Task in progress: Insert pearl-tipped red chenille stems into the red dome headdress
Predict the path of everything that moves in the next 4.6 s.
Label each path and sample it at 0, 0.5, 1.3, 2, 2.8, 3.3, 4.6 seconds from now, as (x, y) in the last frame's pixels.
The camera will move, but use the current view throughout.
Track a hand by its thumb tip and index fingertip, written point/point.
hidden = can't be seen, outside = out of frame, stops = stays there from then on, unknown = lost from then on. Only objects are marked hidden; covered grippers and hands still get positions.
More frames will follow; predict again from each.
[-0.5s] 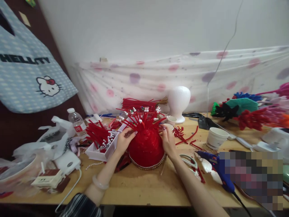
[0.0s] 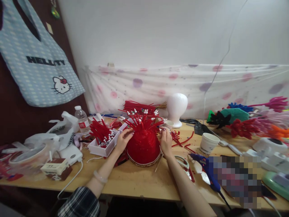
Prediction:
red dome headdress with pearl-tipped stems: (144, 144) (144, 145) (147, 143) (152, 140) (149, 141) stops
left hand: (133, 134)/(133, 131) (131, 133)/(133, 131) (132, 132)/(128, 125) (159, 111)/(160, 109) (154, 119)/(153, 118) (152, 119)/(151, 118) (150, 119)/(150, 118)
right hand: (164, 130)/(159, 128) (160, 122)/(156, 121) (152, 124)/(150, 121) (153, 124)/(155, 123) (154, 124)/(154, 124) (154, 126)/(152, 123) (153, 127)/(151, 126)

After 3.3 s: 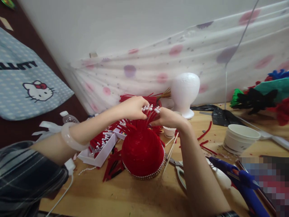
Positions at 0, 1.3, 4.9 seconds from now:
right hand: (151, 125)/(147, 122) (150, 127)/(147, 125) outside

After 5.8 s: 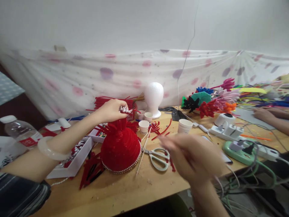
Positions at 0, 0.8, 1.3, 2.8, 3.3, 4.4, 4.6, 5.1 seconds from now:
red dome headdress with pearl-tipped stems: (121, 148) (122, 147) (122, 146) (124, 144) stops
left hand: (125, 115)/(126, 114) (128, 113)/(130, 111) (126, 116)/(130, 111) (130, 114)/(127, 116) (130, 114)/(129, 114) (129, 142)/(123, 133) (129, 142)/(124, 133) (128, 141)/(125, 131)
right hand: (177, 152)/(177, 151) (127, 118)/(130, 119) (130, 119)/(130, 120) (131, 119)/(132, 119) (129, 121)/(130, 121) (126, 124)/(131, 125) stops

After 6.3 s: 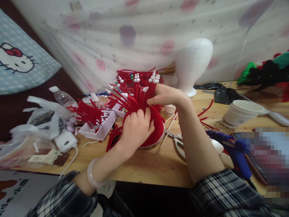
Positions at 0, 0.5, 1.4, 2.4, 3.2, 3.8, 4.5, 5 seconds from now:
right hand: (150, 104)/(154, 103) (149, 103)/(154, 103) (151, 103)/(144, 96) (153, 102)/(148, 101) (153, 102)/(148, 102) (154, 104)/(150, 105) (154, 105)/(154, 106) (161, 106)/(156, 106)

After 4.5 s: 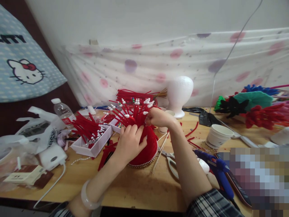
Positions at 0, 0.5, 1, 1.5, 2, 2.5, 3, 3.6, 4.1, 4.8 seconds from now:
small bunch of pearl-tipped red chenille stems: hidden hidden hidden hidden hidden hidden hidden hidden (88, 117) (82, 110)
left hand: (144, 137)/(142, 127) (141, 138)/(143, 128) (141, 140)/(143, 132) (142, 154)/(143, 169) (130, 160)/(134, 168) (129, 164)/(139, 167) (139, 187)/(150, 165) (84, 120)/(84, 131) (88, 120)/(95, 123) (77, 107)/(80, 113)
right hand: (150, 124)/(150, 126) (156, 126)/(151, 125) (165, 131)/(164, 132) unknown

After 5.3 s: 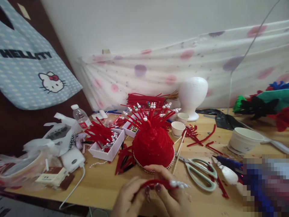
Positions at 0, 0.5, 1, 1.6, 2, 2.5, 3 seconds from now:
small bunch of pearl-tipped red chenille stems: (163, 183) (166, 175) (168, 165) (165, 185) (155, 174) (153, 190) (148, 187)
left hand: (142, 182)/(146, 179) (156, 187)/(158, 192) (160, 184)/(164, 186) (160, 179)/(162, 186) (157, 179)/(159, 179) (155, 182)/(159, 177) (157, 182)/(159, 175)
right hand: (154, 181)/(147, 172) (159, 171)/(158, 174) (159, 175)/(160, 181) (163, 179)/(158, 173) (161, 174)/(157, 173) (161, 178)/(154, 179) (163, 178)/(156, 178)

